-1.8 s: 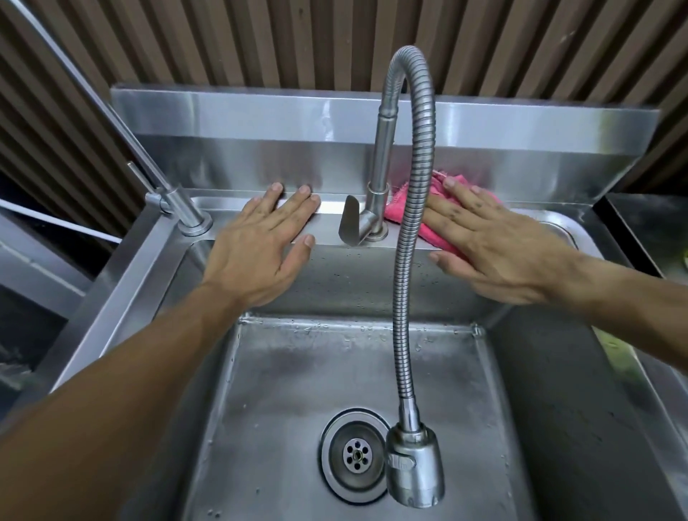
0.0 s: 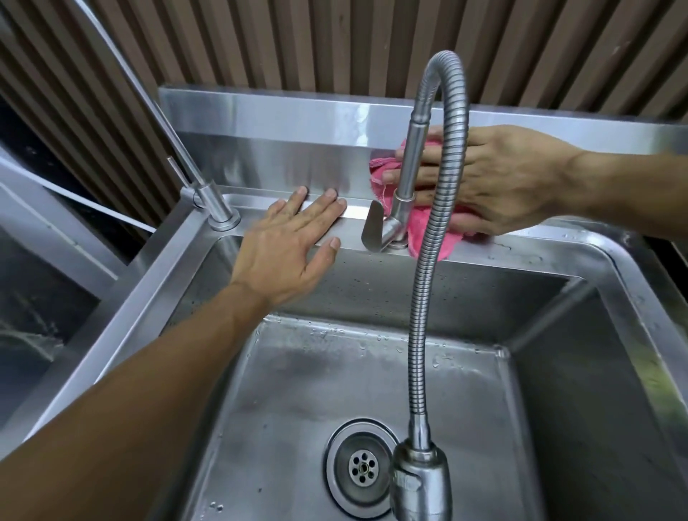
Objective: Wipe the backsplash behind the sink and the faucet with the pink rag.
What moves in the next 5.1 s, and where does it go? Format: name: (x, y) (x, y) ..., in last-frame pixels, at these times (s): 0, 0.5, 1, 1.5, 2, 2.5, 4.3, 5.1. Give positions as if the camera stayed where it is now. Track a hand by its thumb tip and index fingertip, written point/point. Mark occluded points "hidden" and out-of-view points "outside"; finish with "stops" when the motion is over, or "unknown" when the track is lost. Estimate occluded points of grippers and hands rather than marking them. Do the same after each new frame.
pink rag: hidden hidden (426, 189) (380, 168) (484, 205) (478, 242) (555, 250) (541, 230)
left hand: (331, 235)/(335, 200) (336, 237)/(335, 200) (332, 237)/(334, 199) (332, 238)/(335, 199) (359, 200)/(371, 140) (385, 180)/(411, 127) (589, 156)/(602, 74) (498, 167)/(501, 103)

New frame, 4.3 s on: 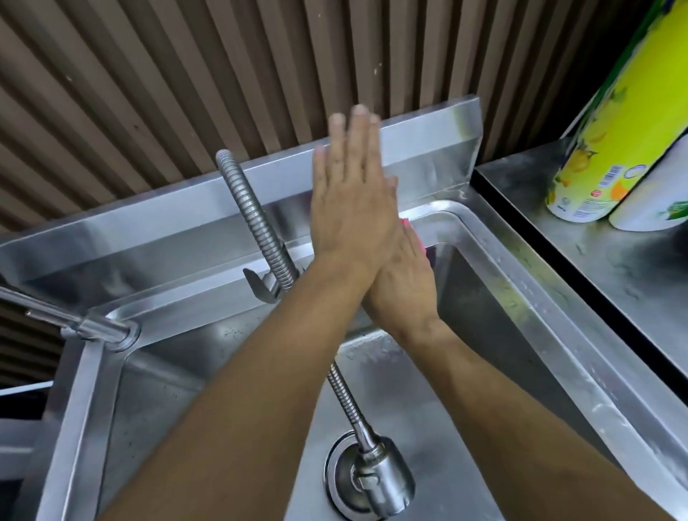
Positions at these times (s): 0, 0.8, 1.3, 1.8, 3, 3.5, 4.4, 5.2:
pink rag: (411, 234) (398, 220) (404, 166) (436, 141) (460, 180) (465, 161) (441, 208) (464, 200)
left hand: (389, 165)/(365, 105) (340, 187)/(315, 139) (340, 190)/(315, 149) (338, 193)/(315, 150) (341, 196)/(314, 152) (342, 198)/(315, 154) (341, 196)/(314, 152) (370, 202)/(355, 147)
right hand: (361, 252)/(370, 218) (375, 237)/(391, 202) (402, 166)/(415, 135) (455, 135)/(449, 118) (449, 182)/(458, 166) (440, 186)/(479, 156) (415, 219)/(428, 193) (438, 217)/(459, 189)

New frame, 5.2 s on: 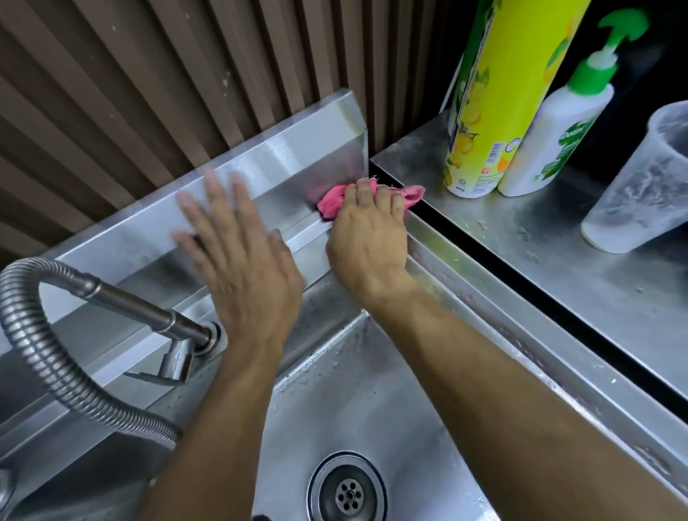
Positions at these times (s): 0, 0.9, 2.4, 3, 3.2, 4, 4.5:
pink rag: (368, 199) (370, 202) (441, 260) (452, 268) (446, 258) (514, 321) (536, 339)
left hand: (269, 230)/(229, 176) (303, 209)/(310, 139) (374, 222)/(384, 191) (382, 242)/(391, 203) (382, 240)/(391, 201) (426, 260)/(439, 220) (467, 295)/(480, 250)
right hand: (347, 224)/(359, 187) (358, 221)/(356, 189) (405, 277)/(423, 229) (412, 290)/(433, 244) (405, 275)/(425, 229) (479, 333)/(501, 286) (487, 355)/(504, 303)

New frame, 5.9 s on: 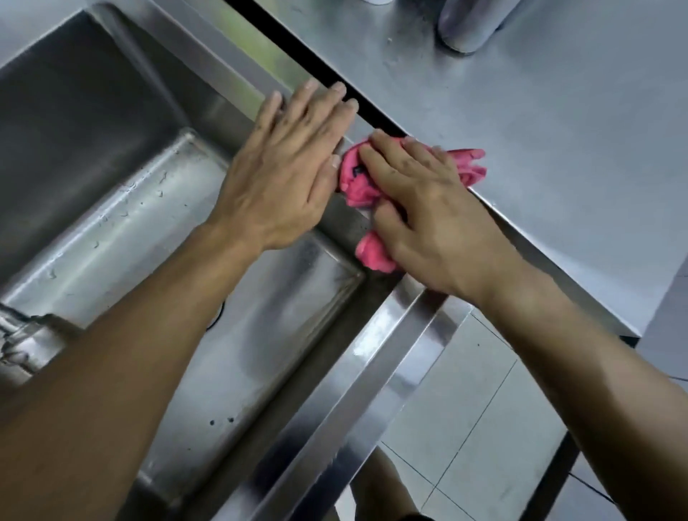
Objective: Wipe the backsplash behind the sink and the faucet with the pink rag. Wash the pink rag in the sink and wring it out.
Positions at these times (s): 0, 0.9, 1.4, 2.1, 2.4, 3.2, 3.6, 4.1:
pink rag: (392, 185) (499, 227) (460, 247) (442, 227) (425, 217) (144, 274) (54, 307) (79, 320)
left hand: (332, 152)/(344, 95) (360, 165)/(340, 96) (362, 165)/(339, 97) (349, 166)/(339, 102) (342, 162)/(341, 103) outside outside outside
right hand: (383, 202)/(365, 149) (466, 253)/(465, 205) (441, 265)/(424, 224) (420, 237)/(400, 207) (395, 249)/(385, 189) (168, 295)/(98, 277) (46, 295)/(15, 274) (94, 306)/(32, 299)

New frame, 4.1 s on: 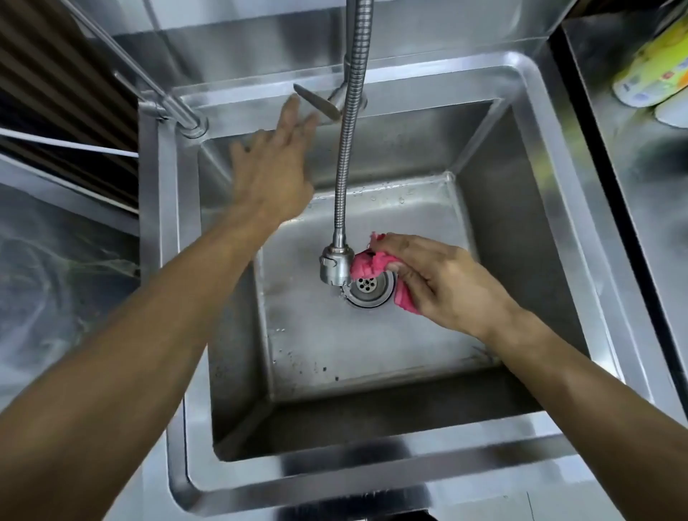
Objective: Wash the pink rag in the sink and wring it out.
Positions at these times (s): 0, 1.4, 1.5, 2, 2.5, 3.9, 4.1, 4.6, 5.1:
pink rag: (385, 271) (339, 318) (336, 322) (343, 326) (345, 326) (387, 256) (379, 252) (381, 242) (388, 240)
metal faucet lever: (317, 102) (316, 103) (316, 103) (316, 103) (316, 103) (316, 103) (314, 98) (330, 97) (331, 98)
left hand: (296, 174)/(307, 114) (338, 301)/(336, 295) (337, 298)/(340, 292) (332, 311)/(334, 295) (350, 314)/(350, 310) (319, 158)/(325, 155) (337, 111)/(325, 112) (346, 111)/(334, 92) (357, 229)/(362, 215)
right hand: (397, 270)/(375, 244) (350, 290)/(340, 285) (344, 287)/(336, 289) (366, 305)/(346, 293) (369, 315)/(350, 311) (407, 250)/(388, 237) (391, 240)/(372, 227) (395, 227)/(379, 213) (405, 219)/(394, 197)

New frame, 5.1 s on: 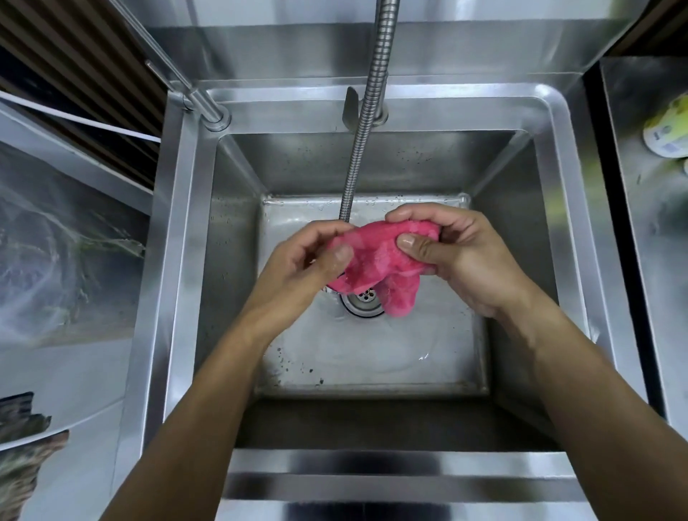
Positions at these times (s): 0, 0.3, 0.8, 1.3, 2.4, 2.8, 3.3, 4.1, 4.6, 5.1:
pink rag: (382, 260) (368, 310) (378, 334) (376, 333) (378, 310) (364, 329) (389, 313) (391, 314) (410, 322) (397, 319)
left hand: (352, 245)/(360, 231) (360, 309)/(364, 285) (368, 329)/(374, 306) (366, 323)/(380, 320) (370, 321)/(365, 319) (386, 346)/(379, 339) (378, 314)/(383, 295) (387, 335)/(376, 335) (378, 311)/(385, 297) (375, 321)/(374, 311)
right hand: (401, 242)/(394, 218) (395, 298)/(382, 271) (403, 323)/(393, 295) (423, 320)/(398, 320) (390, 323)/(386, 312) (382, 316)/(381, 299) (398, 352)/(396, 348) (404, 321)/(401, 315) (403, 345)/(394, 342) (401, 337)/(402, 335)

